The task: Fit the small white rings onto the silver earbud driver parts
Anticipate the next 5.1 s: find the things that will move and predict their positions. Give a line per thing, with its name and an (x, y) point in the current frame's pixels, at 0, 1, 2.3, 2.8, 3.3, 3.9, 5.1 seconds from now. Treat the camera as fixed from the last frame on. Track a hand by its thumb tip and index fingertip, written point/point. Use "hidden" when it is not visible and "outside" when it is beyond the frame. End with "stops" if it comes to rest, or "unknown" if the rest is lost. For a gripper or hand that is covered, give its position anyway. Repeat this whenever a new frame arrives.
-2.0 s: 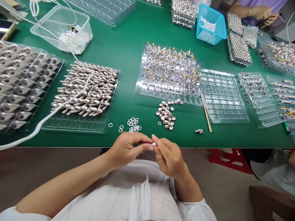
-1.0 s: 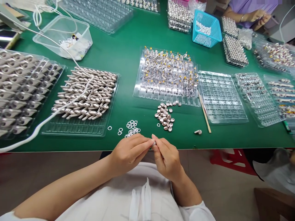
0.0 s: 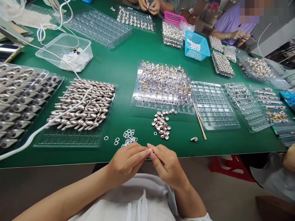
left hand: (145, 156)/(152, 153) (142, 154)/(151, 150) (143, 154)/(152, 146) (144, 151)/(150, 149) (145, 153)/(149, 151) (150, 154)/(147, 152) (148, 151)/(147, 150)
right hand: (153, 157)/(147, 146) (152, 156)/(147, 153) (151, 154)/(146, 151) (152, 156)/(148, 144) (153, 154)/(150, 145) (154, 157)/(152, 147) (151, 158)/(150, 150)

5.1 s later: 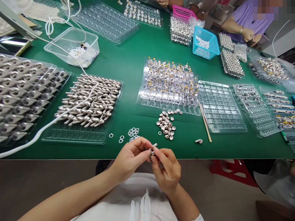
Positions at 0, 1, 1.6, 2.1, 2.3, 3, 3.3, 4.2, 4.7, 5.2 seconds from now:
left hand: (154, 151)/(152, 149) (155, 152)/(157, 147) (153, 153)/(156, 151) (151, 156)/(156, 153) (150, 155)/(156, 153) (149, 158)/(157, 155) (150, 157)/(157, 154) (145, 158)/(154, 159) stops
right hand: (156, 159)/(156, 150) (159, 155)/(158, 145) (158, 157)/(156, 148) (158, 156)/(155, 150) (159, 155)/(155, 150) (159, 154)/(155, 149) (160, 154)/(156, 149) (156, 161)/(153, 152) stops

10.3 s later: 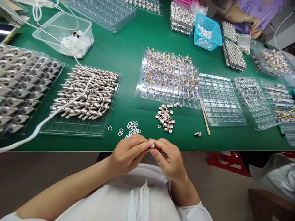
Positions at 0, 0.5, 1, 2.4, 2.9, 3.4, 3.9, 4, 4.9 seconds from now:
silver and white earbud part: (153, 146) (152, 145) (154, 146) (156, 143) (156, 145) (155, 144) (155, 144) (154, 144) (151, 139)
left hand: (147, 149)/(155, 144) (147, 150)/(156, 145) (147, 150)/(156, 145) (151, 146)/(157, 144) (148, 150)/(159, 146) (147, 148)/(157, 145) (146, 150)/(158, 142) (146, 150)/(157, 141) (147, 144)/(155, 138)
right hand: (153, 152)/(149, 142) (154, 150)/(149, 143) (154, 151)/(149, 142) (157, 147)/(153, 147) (157, 150)/(154, 150) (155, 149)/(152, 146) (156, 149)/(153, 152) (155, 148)/(152, 152) (153, 143)/(148, 144)

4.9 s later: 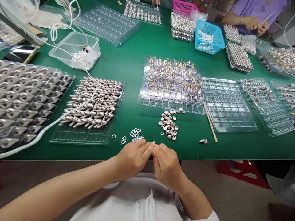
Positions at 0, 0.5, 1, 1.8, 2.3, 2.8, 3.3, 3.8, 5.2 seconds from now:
silver and white earbud part: (154, 148) (157, 149) (160, 149) (157, 149) (156, 148) (155, 148) (155, 149) (155, 151) (159, 155)
left hand: (149, 153)/(158, 146) (153, 150)/(158, 148) (154, 152)/(161, 147) (157, 151)/(156, 144) unknown
right hand: (156, 152)/(151, 153) (159, 156)/(155, 143) (163, 155)/(160, 145) (161, 154)/(158, 145) unknown

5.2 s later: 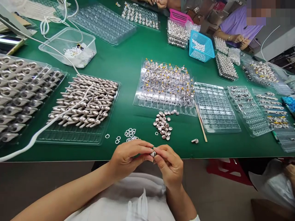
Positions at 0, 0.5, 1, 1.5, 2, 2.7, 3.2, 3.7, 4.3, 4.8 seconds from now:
silver and white earbud part: (153, 153) (154, 157) (153, 157) (151, 157) (151, 158) (151, 159) (150, 159) (151, 156) stops
left hand: (150, 157)/(154, 154) (146, 157)/(155, 157) (145, 158)/(153, 156) (142, 159)/(152, 156) (142, 158)/(151, 158) (144, 159)/(152, 159) (143, 159)/(151, 159) (144, 158)/(155, 154) (145, 158)/(153, 153) (142, 157)/(154, 154)
right hand: (157, 158)/(154, 151) (157, 159)/(154, 155) (156, 159)/(154, 154) (155, 160)/(153, 155) (155, 162)/(153, 155) (155, 163)/(153, 155) (154, 163)/(152, 157) (155, 162)/(152, 156) (151, 162)/(148, 156) (153, 160)/(152, 164)

